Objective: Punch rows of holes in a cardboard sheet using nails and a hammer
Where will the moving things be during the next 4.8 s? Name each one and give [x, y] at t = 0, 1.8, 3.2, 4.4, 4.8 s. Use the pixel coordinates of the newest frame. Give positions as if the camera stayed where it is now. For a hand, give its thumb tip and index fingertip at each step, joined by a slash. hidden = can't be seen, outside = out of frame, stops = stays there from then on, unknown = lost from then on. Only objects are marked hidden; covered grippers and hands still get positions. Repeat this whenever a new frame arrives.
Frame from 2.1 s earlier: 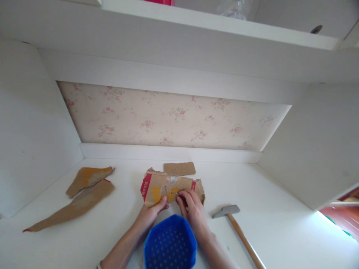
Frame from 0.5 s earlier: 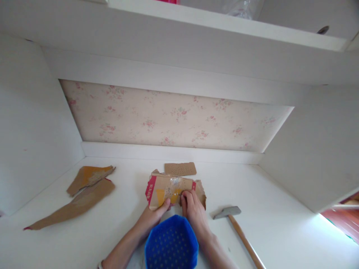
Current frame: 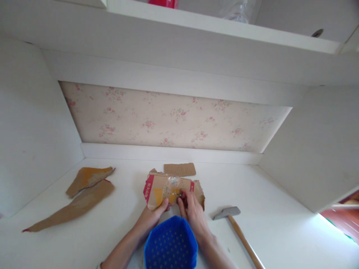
torn cardboard sheet with red stripes: [173, 188] [153, 178] [160, 179] [172, 189] [172, 188]
left hand: [172, 198]/[171, 197] [151, 189]/[147, 185] [154, 189]/[152, 186] [170, 200]/[166, 200] [171, 199]/[169, 203]

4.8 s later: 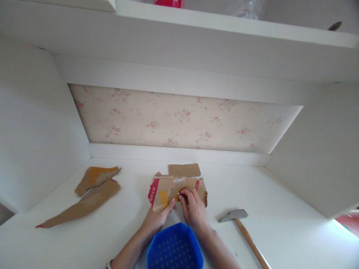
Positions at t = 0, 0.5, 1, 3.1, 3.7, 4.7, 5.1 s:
torn cardboard sheet with red stripes: [177, 188] [179, 189] [179, 189] [160, 178] [162, 183] [171, 188] [172, 189]
thin steel nail: [179, 194] [180, 194] [179, 195] [194, 192] hidden hidden hidden
left hand: [176, 200]/[174, 203] [177, 202]/[175, 205] [178, 200]/[175, 205] [152, 185]/[153, 185] [153, 188]/[150, 181] [169, 193]/[167, 188] [172, 195]/[170, 189]
right hand: [182, 196]/[181, 194] [184, 195]/[181, 197] [180, 197]/[179, 196] [198, 190]/[196, 189] [197, 196]/[192, 196] [181, 202]/[179, 202] [177, 202]/[177, 201]

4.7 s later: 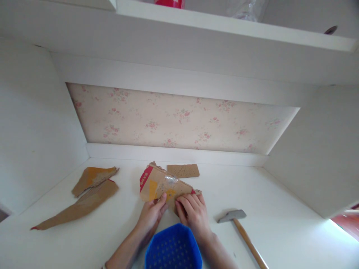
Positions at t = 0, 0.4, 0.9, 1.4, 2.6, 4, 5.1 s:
torn cardboard sheet with red stripes: [170, 189] [171, 190] [172, 191] [156, 185] [166, 190] [169, 200] [172, 197]
left hand: [167, 194]/[166, 189] [171, 196]/[169, 190] [172, 198]/[171, 194] [152, 188]/[150, 186] [162, 192]/[159, 186] [157, 189]/[154, 183] [165, 193]/[161, 184]
right hand: [179, 203]/[177, 203] [176, 203]/[176, 202] [179, 201]/[176, 202] [195, 189]/[193, 191] [195, 190]/[192, 188] [195, 190]/[191, 188] [173, 205]/[168, 202]

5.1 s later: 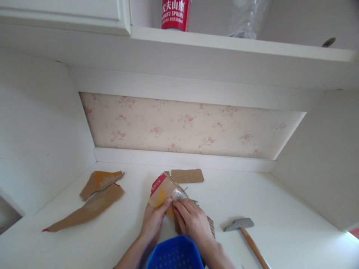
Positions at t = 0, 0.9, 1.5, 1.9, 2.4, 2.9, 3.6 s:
torn cardboard sheet with red stripes: [177, 203] [182, 206] [181, 206] [183, 210] [183, 213] [179, 211] [180, 209]
thin steel nail: hidden hidden [182, 205] [198, 192] [194, 194] stops
left hand: [170, 198]/[165, 188] [175, 200]/[176, 198] [170, 197]/[172, 194] [169, 196]/[170, 192] [171, 198]/[170, 194] [177, 202]/[176, 197] [174, 199]/[175, 197]
right hand: [178, 210]/[173, 208] [184, 207]/[179, 209] [187, 206]/[183, 207] [202, 191]/[198, 192] [200, 197]/[195, 201] [181, 205]/[175, 206] [186, 206]/[180, 207]

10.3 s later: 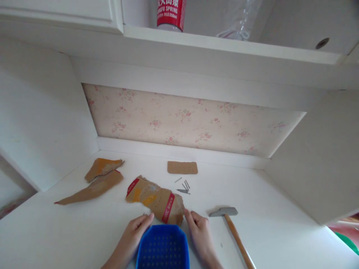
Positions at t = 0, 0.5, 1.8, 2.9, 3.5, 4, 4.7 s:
left hand: [154, 214]/[144, 230] [157, 219]/[151, 235] [159, 221]/[149, 236] [159, 221]/[149, 237] [158, 221]/[150, 238] stops
right hand: [186, 209]/[192, 228] [181, 214]/[185, 234] [180, 215]/[184, 235] [181, 215]/[185, 236] [180, 216]/[185, 236] [181, 216]/[184, 236] [181, 215]/[183, 217]

